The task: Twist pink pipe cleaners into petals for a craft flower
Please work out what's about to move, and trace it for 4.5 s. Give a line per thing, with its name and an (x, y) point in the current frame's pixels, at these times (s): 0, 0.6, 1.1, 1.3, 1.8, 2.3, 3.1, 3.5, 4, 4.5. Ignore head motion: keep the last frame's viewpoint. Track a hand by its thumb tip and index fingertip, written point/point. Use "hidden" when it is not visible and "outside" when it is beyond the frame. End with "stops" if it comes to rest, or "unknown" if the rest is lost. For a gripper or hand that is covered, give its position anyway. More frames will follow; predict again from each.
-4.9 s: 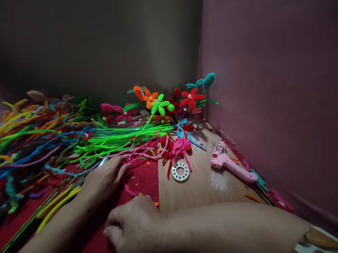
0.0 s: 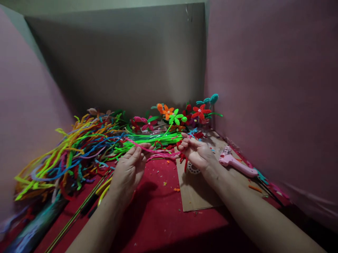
pink pipe cleaner: (156, 152) (166, 171) (159, 175) (159, 176) (152, 180) (153, 169) (153, 168) (152, 162) (161, 161) (159, 164)
left hand: (141, 147)/(145, 146) (158, 155)/(158, 151) (159, 156)/(159, 153) (159, 158)/(157, 157) (156, 152)/(150, 155) (148, 152)/(152, 155) (155, 155)/(157, 156) (157, 158)/(159, 159) (163, 161)/(170, 156) (158, 157)/(161, 158)
right hand: (188, 139)/(185, 131) (178, 144)/(174, 146) (166, 162)/(163, 164) (165, 165)/(162, 168) (162, 166)/(162, 168) (169, 159)/(165, 159) (159, 170)/(156, 175) (160, 164)/(157, 175) (161, 162)/(161, 180) (160, 165)/(151, 182)

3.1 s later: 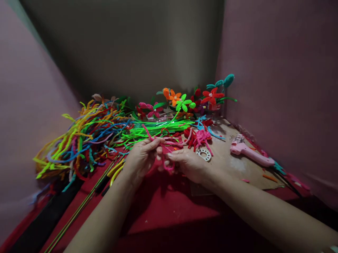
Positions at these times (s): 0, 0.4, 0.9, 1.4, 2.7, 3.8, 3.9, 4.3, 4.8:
pink pipe cleaner: (160, 153) (160, 147) (168, 147) (166, 150) (165, 151) (154, 142) (153, 140) (153, 139) (156, 140)
left hand: (162, 140)/(165, 142) (164, 143)/(166, 145) (171, 147)/(177, 143) (166, 143)/(169, 143) (164, 142)/(165, 143) (162, 141)/(160, 146) (161, 140)/(158, 145) (162, 141)/(160, 146) (165, 144)/(166, 147)
right hand: (167, 155)/(163, 161) (167, 150)/(164, 161) (168, 148)/(169, 165) (168, 150)/(158, 167) (170, 148)/(163, 157) (169, 146)/(165, 154) (167, 148)/(164, 152) (166, 153)/(164, 155) (166, 151)/(164, 159)

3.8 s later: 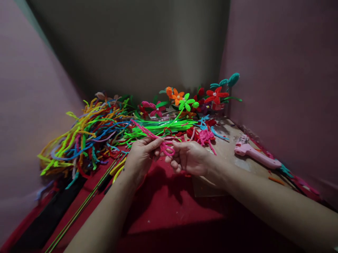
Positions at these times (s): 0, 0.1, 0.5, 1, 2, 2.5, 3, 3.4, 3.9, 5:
pink pipe cleaner: (157, 141) (156, 139) (156, 139) (159, 139) (165, 141) (165, 146) (163, 145) (162, 146) (161, 161) (159, 162)
left hand: (165, 141)/(163, 145) (164, 139)/(161, 144) (165, 140)/(164, 145) (169, 144)/(169, 146) (174, 146)/(181, 147) (166, 139)/(170, 138) (160, 135)/(165, 134) (156, 133)/(160, 135) (152, 132)/(154, 141) (146, 133)/(152, 135)
right hand: (172, 145)/(168, 154) (170, 148)/(167, 151) (169, 152)/(167, 155) (169, 150)/(167, 159) (172, 145)/(169, 152) (172, 149)/(173, 159) (171, 151)/(177, 161) (170, 152)/(176, 162) (164, 163)/(166, 174) (162, 171)/(158, 176)

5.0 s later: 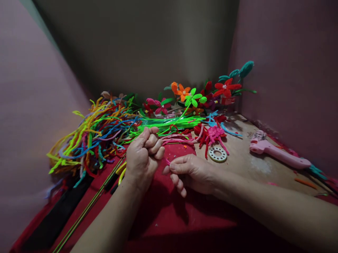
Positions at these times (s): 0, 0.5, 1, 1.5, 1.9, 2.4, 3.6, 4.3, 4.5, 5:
pink pipe cleaner: (166, 160) (166, 135) (166, 140) (169, 136) (166, 132) (167, 134) (176, 133) (166, 133) (167, 132) (175, 130)
scissors with yellow and red handles: (124, 173) (124, 173) (124, 173) (124, 173) (124, 173) (124, 173) (124, 173) (124, 173) (124, 173) (143, 163)
left hand: (150, 129)/(157, 131) (172, 137)/(175, 135) (170, 135)/(172, 136) (150, 125)/(156, 126) (179, 142)/(176, 147) (178, 143)/(173, 153) (178, 149)/(179, 157) (175, 142)/(168, 153) (178, 141)/(174, 151) (140, 172)/(137, 167)
right hand: (169, 169)/(165, 175) (174, 154)/(173, 162) (175, 159)/(173, 164) (176, 156)/(173, 161) (177, 151)/(176, 158) (180, 150)/(179, 152) (184, 155)/(185, 159) (177, 155)/(177, 159) (178, 155)/(180, 159) (181, 150)/(182, 153)

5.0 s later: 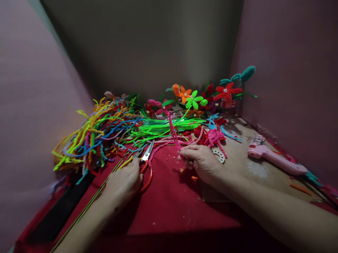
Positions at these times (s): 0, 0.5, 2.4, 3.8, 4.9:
pink pipe cleaner: (174, 133) (175, 131) (172, 134) (164, 137) (168, 139)
right hand: (180, 153)/(181, 156) (182, 151)/(182, 152) (183, 154)/(182, 153) (177, 158)/(174, 159) (177, 157)/(180, 162)

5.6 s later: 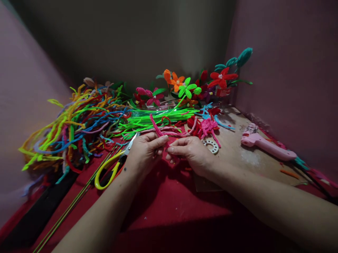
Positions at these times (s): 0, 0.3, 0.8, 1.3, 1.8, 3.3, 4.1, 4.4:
pink pipe cleaner: (159, 134) (163, 133) (168, 135) (177, 152) (157, 162) (171, 132) (168, 149) (168, 149)
left hand: (170, 138)/(166, 144) (170, 138)/(166, 149) (168, 144)/(170, 144) (166, 156)/(165, 161) (164, 157)/(153, 160) (169, 142)/(170, 142) (170, 149)/(163, 157) (168, 147)/(164, 154)
right hand: (169, 150)/(170, 156) (170, 150)/(171, 154) (171, 149)/(174, 152) (170, 159)/(173, 161) (173, 158)/(172, 164) (174, 146)/(176, 152) (171, 147)/(167, 150) (169, 151)/(171, 158)

